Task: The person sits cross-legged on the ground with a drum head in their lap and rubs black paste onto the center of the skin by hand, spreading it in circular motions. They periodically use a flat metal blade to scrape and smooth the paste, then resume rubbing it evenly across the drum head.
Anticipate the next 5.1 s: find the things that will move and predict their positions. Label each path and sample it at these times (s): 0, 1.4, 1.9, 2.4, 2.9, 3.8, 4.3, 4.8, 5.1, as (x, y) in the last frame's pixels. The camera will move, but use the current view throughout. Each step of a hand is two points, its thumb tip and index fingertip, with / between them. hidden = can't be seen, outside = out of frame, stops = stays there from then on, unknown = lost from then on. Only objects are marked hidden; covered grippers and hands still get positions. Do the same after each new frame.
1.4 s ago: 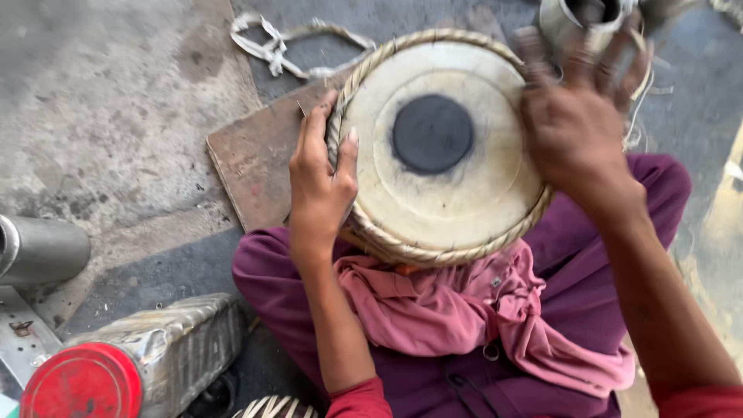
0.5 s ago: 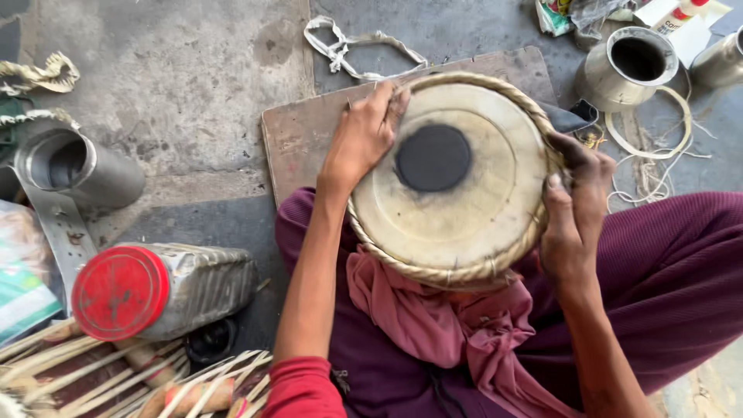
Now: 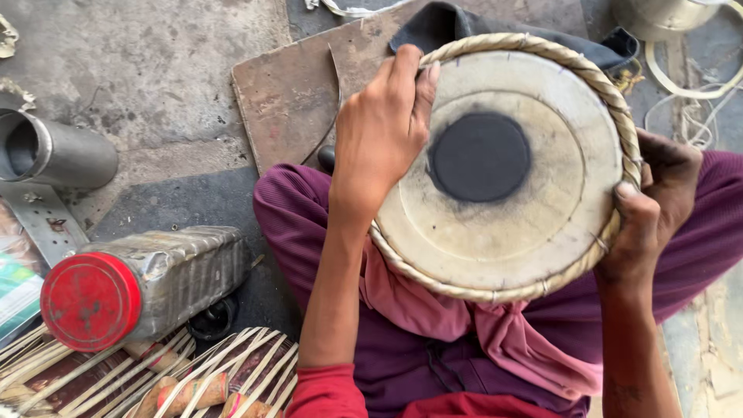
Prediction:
tabla drum with black center and braided rim: (502, 168) (514, 167) (512, 172) (496, 152) (477, 149) (498, 143) (490, 148) stops
left hand: (430, 83)/(413, 82) (434, 320)/(432, 257) (434, 257)/(394, 239) (507, 133)/(449, 60) (548, 161)/(515, 58) (563, 157)/(533, 58) (553, 158)/(528, 68) (557, 160)/(534, 62) (561, 155)/(538, 58)
right hand: (626, 194)/(642, 148) (615, 250)/(658, 211) (640, 212)/(652, 171) (614, 198)/(630, 159) (597, 189)/(620, 151) (637, 197)/(652, 147) (620, 279)/(627, 225) (607, 298)/(601, 249) (610, 296)/(607, 249)

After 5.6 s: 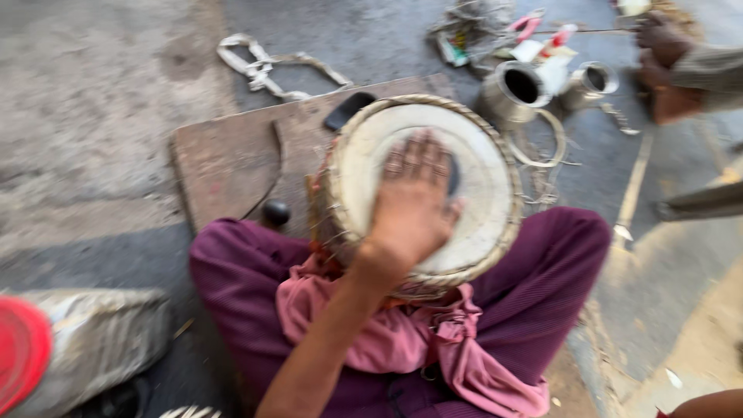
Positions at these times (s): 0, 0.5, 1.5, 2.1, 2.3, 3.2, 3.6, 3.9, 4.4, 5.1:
tabla drum with black center and braided rim: (423, 192) (421, 193) (432, 198) (433, 198) (434, 196) (434, 199) (437, 196) (438, 194) stops
left hand: (462, 200)/(447, 142) (467, 239)/(471, 191) (462, 242)/(413, 189) (463, 244)/(417, 191) (492, 239)/(452, 181) (440, 214)/(409, 160) (448, 244)/(436, 185) (466, 270)/(458, 206) (448, 251)/(477, 207) (512, 268)/(544, 239)
right hand: (604, 176)/(616, 139) (478, 141)/(458, 115) (510, 192)/(498, 156) (509, 197)/(499, 159) (510, 198)/(501, 159) (506, 197)/(497, 160) (607, 271)/(621, 242) (590, 294)/(615, 273) (532, 258)/(569, 237) (534, 258)/(572, 239)

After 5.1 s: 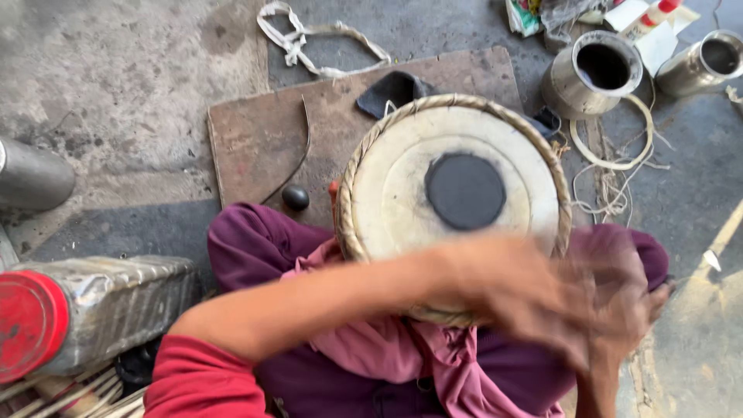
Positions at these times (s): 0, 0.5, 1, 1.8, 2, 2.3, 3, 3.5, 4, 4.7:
left hand: (540, 295)/(588, 267) (533, 381)/(553, 368) (352, 286)/(333, 261) (390, 323)/(345, 287) (385, 316)/(341, 281) (295, 214)/(283, 207) (328, 206)/(313, 186) (363, 285)/(343, 247) (365, 292)/(347, 271) (309, 261)/(292, 240)

